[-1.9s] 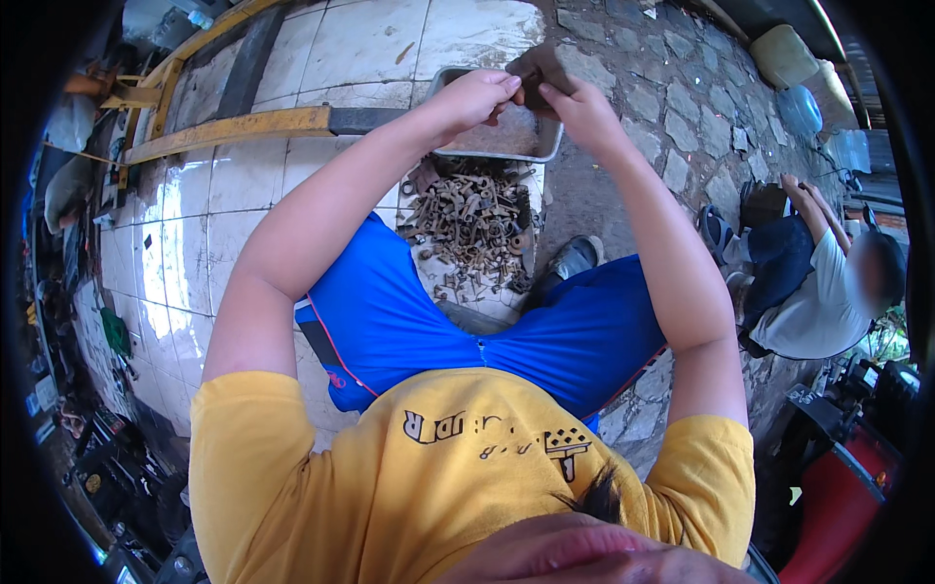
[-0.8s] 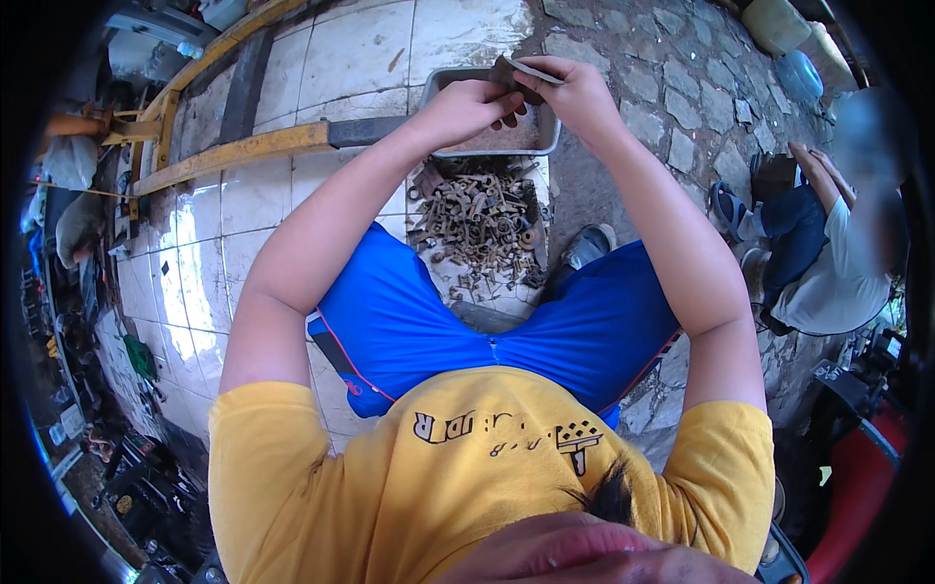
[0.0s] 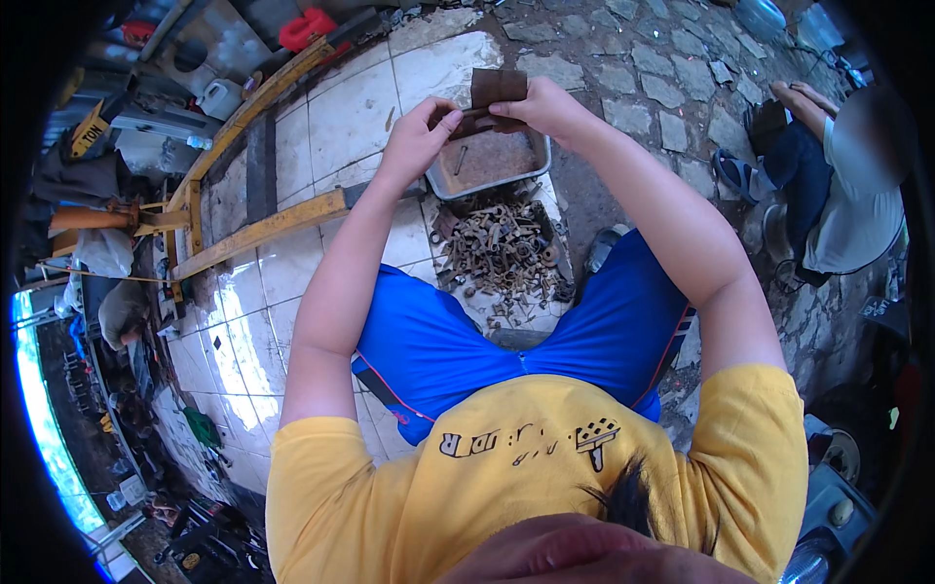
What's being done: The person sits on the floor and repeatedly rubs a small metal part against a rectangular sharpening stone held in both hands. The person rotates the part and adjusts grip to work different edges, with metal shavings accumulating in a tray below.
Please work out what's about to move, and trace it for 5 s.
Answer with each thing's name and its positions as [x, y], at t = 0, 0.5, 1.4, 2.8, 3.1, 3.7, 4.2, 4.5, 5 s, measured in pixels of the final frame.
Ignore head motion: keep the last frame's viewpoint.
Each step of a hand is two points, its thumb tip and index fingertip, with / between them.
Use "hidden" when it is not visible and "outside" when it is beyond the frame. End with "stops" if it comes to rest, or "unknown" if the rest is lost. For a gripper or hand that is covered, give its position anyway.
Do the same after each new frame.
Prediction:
brown sandpaper sheet: [497, 92] [503, 83] [544, 109] [536, 215] [533, 215] [519, 216] [496, 120] [494, 106] [491, 94]
left hand: [461, 116]/[457, 114] [453, 112]/[447, 107] [467, 145]/[453, 132] [468, 171]/[455, 147] [472, 169]/[458, 153] [471, 172]/[456, 151] [489, 162]/[476, 148] [492, 151]/[472, 135] [460, 114]/[455, 114]
right hand: [489, 108]/[483, 103] [489, 102]/[487, 98] [540, 128]/[550, 132] [546, 226]/[550, 223] [540, 227]/[537, 224] [523, 230]/[529, 224] [484, 141]/[501, 132] [474, 130]/[485, 124] [480, 90]/[485, 96]

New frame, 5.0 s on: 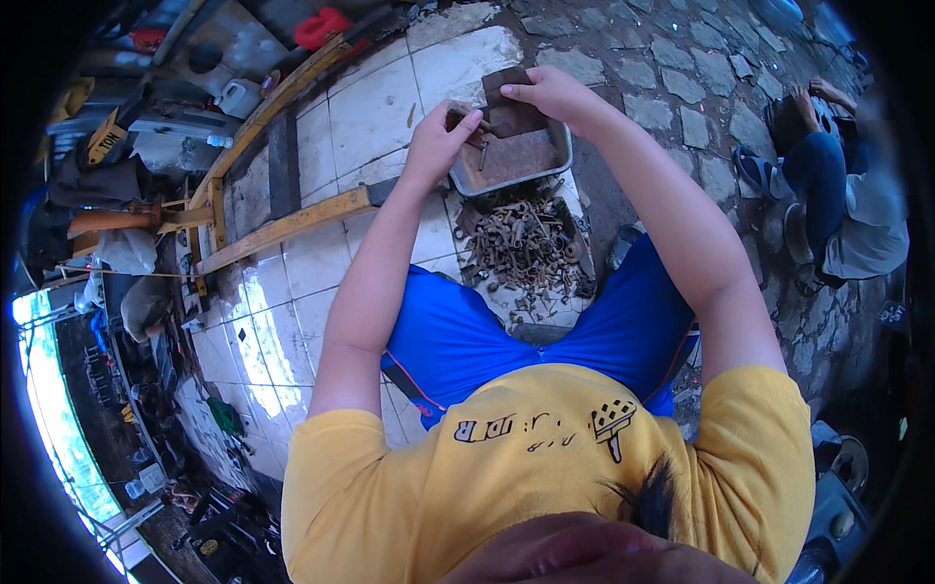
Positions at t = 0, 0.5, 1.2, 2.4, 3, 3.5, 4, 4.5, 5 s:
brown sandpaper sheet: [508, 95] [508, 79] [518, 97] [511, 100] [507, 107] [502, 113] [504, 106] [508, 93] [511, 88]
long metal bolt: [476, 123] [468, 105] [491, 106] [491, 103] [491, 108] [485, 108] [489, 108] stops
right hand: [497, 91]/[502, 96] [506, 67]/[501, 71] [505, 83]/[499, 85] [513, 71]/[504, 91] [514, 69]/[506, 86] [507, 79]/[504, 99] stops

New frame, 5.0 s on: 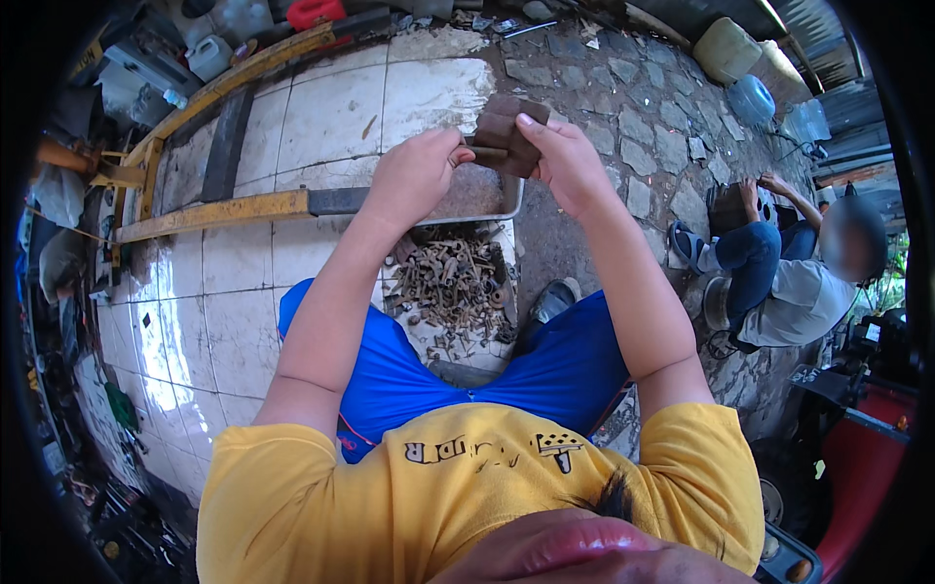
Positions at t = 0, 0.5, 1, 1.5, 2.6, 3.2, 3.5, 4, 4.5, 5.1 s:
brown sandpaper sheet: [508, 136] [512, 136] [511, 136] [507, 143] [504, 146] [509, 128] [515, 131] [506, 153] [497, 158] [487, 168]
left hand: [459, 154]/[449, 156] [458, 153]/[447, 155] [458, 154]/[448, 155] [463, 156]/[453, 155] [466, 155]/[454, 151] [472, 148]/[461, 153] [466, 143]/[462, 141] [469, 148]/[459, 140] [478, 145]/[451, 147] [468, 147]/[443, 146]

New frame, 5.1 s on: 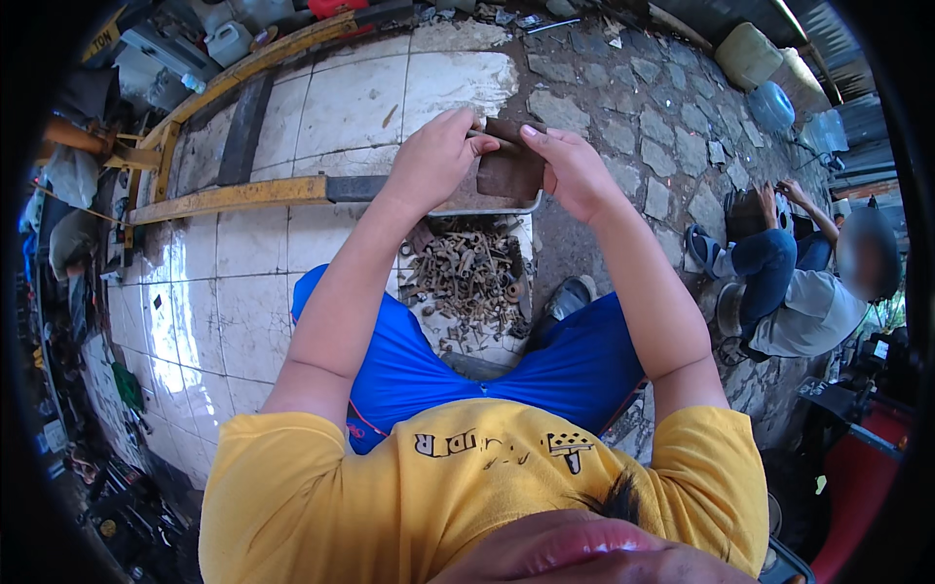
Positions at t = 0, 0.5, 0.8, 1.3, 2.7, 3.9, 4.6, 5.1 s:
brown sandpaper sheet: [511, 159] [511, 155] [517, 146] [510, 152] [520, 140] [505, 156] [524, 139] [518, 144]

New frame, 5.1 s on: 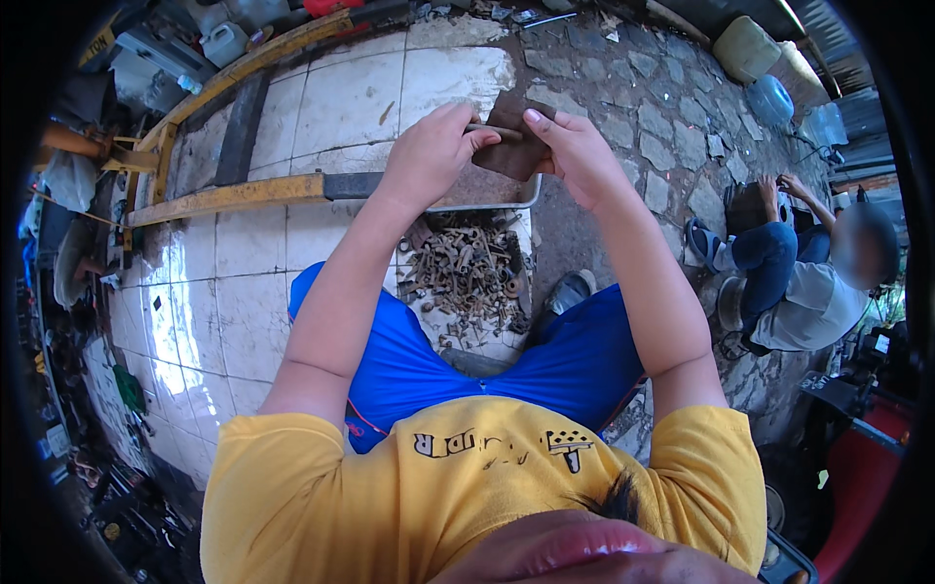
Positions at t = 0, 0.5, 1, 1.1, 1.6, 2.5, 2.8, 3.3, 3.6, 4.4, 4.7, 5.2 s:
long metal bolt: [495, 130] [470, 127] [481, 127] [484, 128] [495, 128] [494, 133] [489, 132] [487, 134] [486, 134] [471, 128] [465, 106] [481, 115]
left hand: [489, 134]/[465, 131] [490, 125]/[473, 133] [486, 134]/[482, 151] [486, 134]/[485, 148] [493, 128]/[476, 130] [483, 133]/[469, 130] [480, 131]/[467, 126] [479, 134]/[469, 129] [482, 139]/[472, 130] [494, 135]/[473, 121] [484, 110]/[477, 101] [478, 99]/[477, 103]
right hand: [523, 116]/[507, 128] [521, 137]/[507, 119] [525, 137]/[509, 116] [523, 129]/[510, 114] [527, 118]/[512, 126] [523, 123]/[506, 130] [515, 125]/[500, 133] [516, 127]/[507, 136] [510, 130]/[497, 144] [514, 137]/[505, 121] [509, 132]/[500, 119] [512, 127]/[504, 112]

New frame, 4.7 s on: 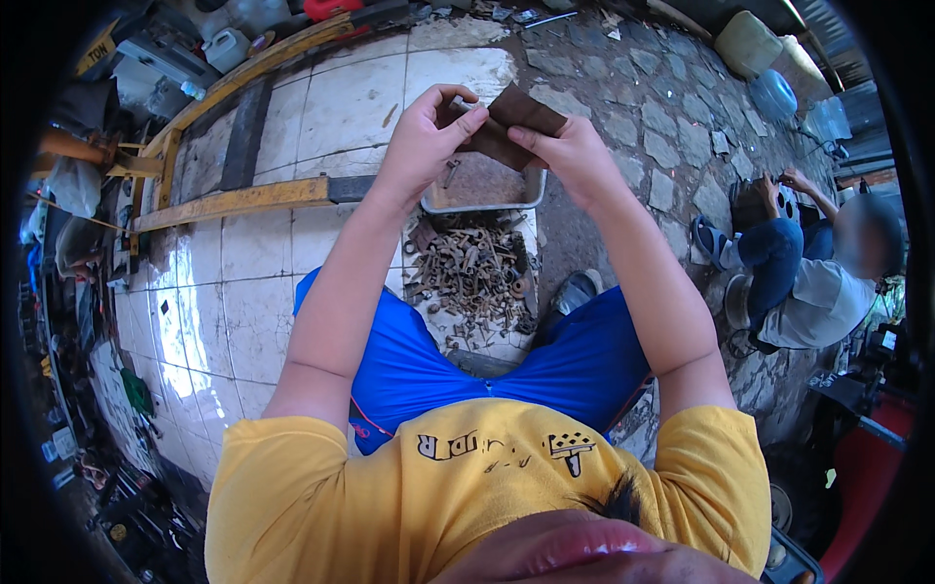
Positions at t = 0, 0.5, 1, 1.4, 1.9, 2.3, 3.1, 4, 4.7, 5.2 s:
brown sandpaper sheet: [517, 124] [519, 119] [512, 123] [521, 111] [515, 121] [526, 105] [506, 147] [518, 134] [507, 153] [506, 156]
long metal bolt: [466, 107] [482, 115] [483, 117] [467, 128] [493, 132] [488, 129] [468, 130] [490, 134] [478, 137] [475, 139]
left hand: [485, 111]/[478, 101] [479, 100]/[478, 104] [473, 105]/[476, 101] [491, 130]/[478, 120] [491, 136]/[469, 133] [489, 134]/[472, 125] [487, 139]/[463, 131] [492, 141]/[467, 132] [497, 145]/[468, 140] [497, 148]/[471, 140]
right hand: [510, 132]/[501, 120] [513, 127]/[506, 112] [514, 121]/[503, 116] [511, 133]/[509, 127] [528, 107]/[511, 117] [530, 110]/[519, 113] [509, 124]/[494, 131] [520, 112]/[504, 119] [508, 129]/[496, 135] [506, 130]/[493, 136]

